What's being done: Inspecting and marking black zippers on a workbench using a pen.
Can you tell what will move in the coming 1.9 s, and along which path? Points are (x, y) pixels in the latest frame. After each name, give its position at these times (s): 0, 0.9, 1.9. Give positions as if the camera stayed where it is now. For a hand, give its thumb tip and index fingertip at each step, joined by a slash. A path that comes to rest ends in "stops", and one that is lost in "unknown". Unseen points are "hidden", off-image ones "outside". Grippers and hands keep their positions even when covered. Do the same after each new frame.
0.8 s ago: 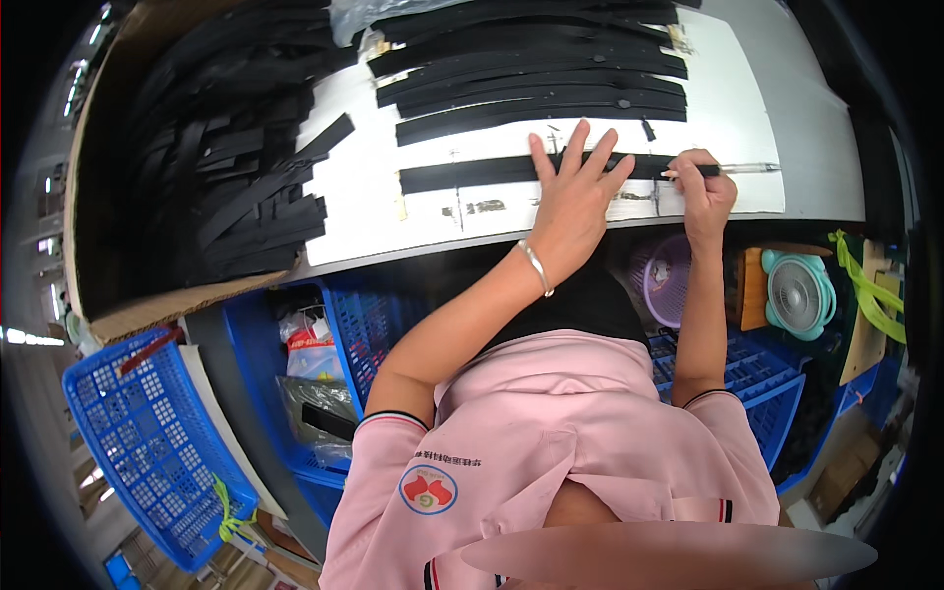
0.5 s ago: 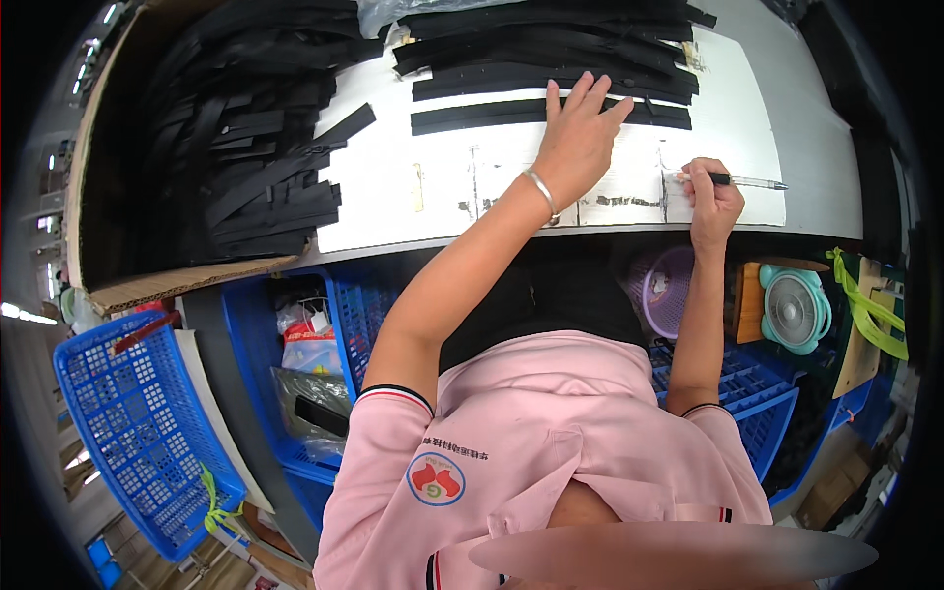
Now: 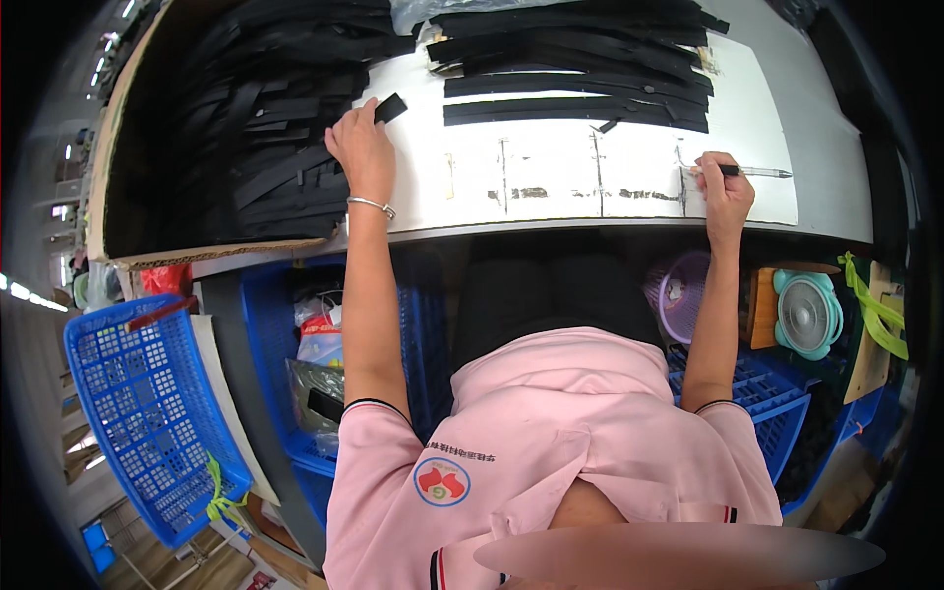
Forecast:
black zipper strip: (316, 153) (528, 162) (576, 168)
clear pen with black grip: (740, 171) (651, 252) (739, 233)
left hand: (378, 130)/(377, 103) (618, 212)/(625, 174) (530, 226)/(489, 174)
right hand: (704, 157)/(697, 159) (643, 204)/(648, 174) (724, 196)/(724, 175)

